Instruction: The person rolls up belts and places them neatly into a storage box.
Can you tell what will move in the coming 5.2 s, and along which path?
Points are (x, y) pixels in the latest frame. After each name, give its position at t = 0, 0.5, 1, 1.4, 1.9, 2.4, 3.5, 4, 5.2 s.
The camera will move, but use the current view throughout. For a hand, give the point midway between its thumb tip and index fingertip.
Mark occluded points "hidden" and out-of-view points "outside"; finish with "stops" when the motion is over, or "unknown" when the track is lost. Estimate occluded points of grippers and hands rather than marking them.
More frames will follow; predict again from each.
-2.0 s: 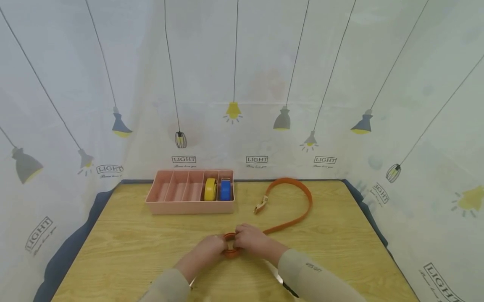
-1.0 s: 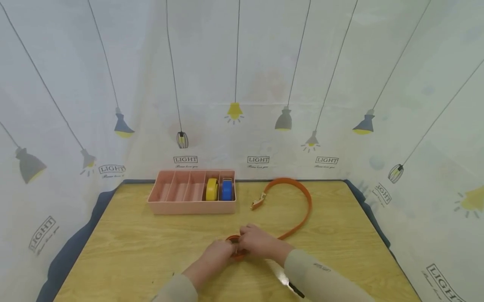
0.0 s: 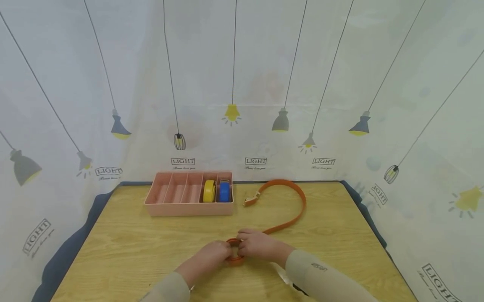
orange belt: (280, 227) (280, 231) (285, 235) (290, 235) (278, 230) (277, 232) (287, 233) (272, 227) (279, 233)

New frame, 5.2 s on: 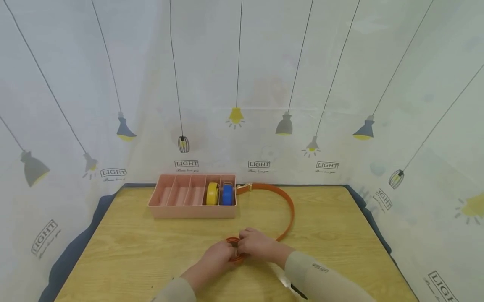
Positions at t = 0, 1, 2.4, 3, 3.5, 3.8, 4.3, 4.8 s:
orange belt: (281, 237) (272, 231) (277, 239) (280, 232) (271, 229) (270, 231) (273, 237) (275, 236)
left hand: (237, 258) (237, 268) (245, 254) (244, 261) (241, 261) (237, 258) (240, 251) (240, 256)

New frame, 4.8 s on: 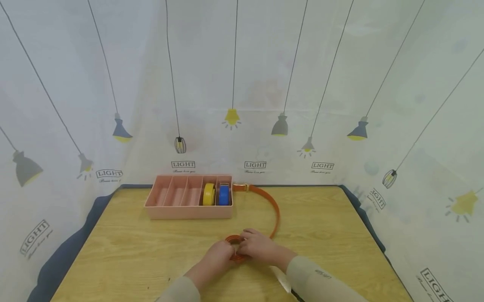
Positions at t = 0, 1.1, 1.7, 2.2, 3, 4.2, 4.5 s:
orange belt: (271, 236) (266, 234) (245, 242) (244, 245) (243, 250) (241, 250) (240, 254)
left hand: (236, 256) (234, 260) (244, 252) (240, 257) (240, 263) (238, 264) (236, 269)

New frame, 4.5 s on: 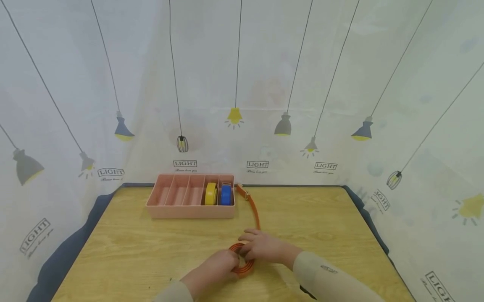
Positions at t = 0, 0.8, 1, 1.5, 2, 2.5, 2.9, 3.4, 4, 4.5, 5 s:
left hand: (238, 269) (240, 262) (241, 262) (242, 261) (241, 268) (239, 262) (241, 256) (240, 261) (237, 267) (237, 264) (244, 256)

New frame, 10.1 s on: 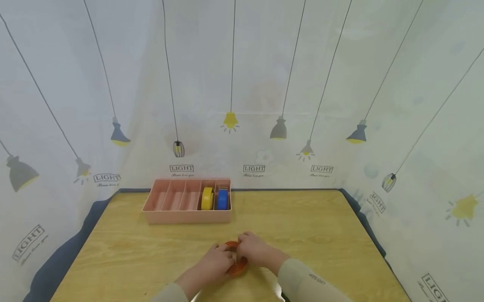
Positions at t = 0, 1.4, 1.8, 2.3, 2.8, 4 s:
orange belt: (235, 257) (209, 218) (190, 198) (188, 193) (190, 196) (191, 197)
left hand: (234, 264) (210, 219) (192, 197) (190, 189) (191, 192) (192, 196)
right hand: (241, 255) (224, 214) (223, 220) (221, 222) stops

